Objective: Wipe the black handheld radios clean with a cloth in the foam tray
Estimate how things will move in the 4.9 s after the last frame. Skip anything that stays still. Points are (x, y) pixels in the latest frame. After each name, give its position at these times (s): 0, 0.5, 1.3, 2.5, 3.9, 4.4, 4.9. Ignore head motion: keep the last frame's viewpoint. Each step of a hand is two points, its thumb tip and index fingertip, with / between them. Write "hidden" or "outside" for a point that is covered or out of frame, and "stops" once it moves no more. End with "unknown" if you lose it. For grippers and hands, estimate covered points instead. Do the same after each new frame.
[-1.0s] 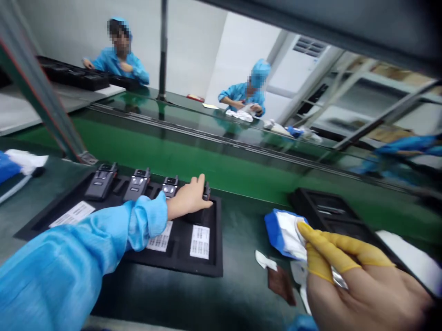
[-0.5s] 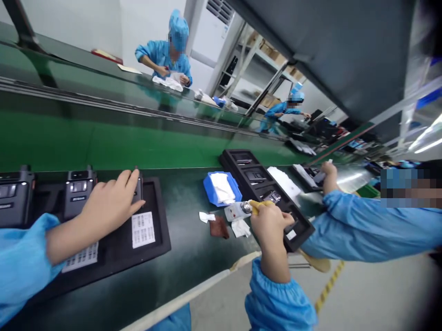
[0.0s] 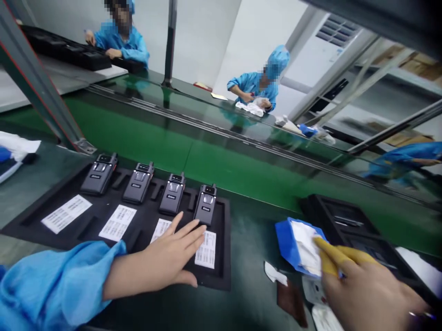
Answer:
small white wiping cloth: (268, 230) (206, 190) (208, 189) (207, 189) (211, 185) (220, 195) (232, 199)
left hand: (195, 283)/(206, 241) (196, 278)/(205, 232) (196, 278)/(206, 234) (193, 261)/(209, 221) (193, 259)/(207, 226) (194, 254)/(205, 228) (194, 259)/(207, 231)

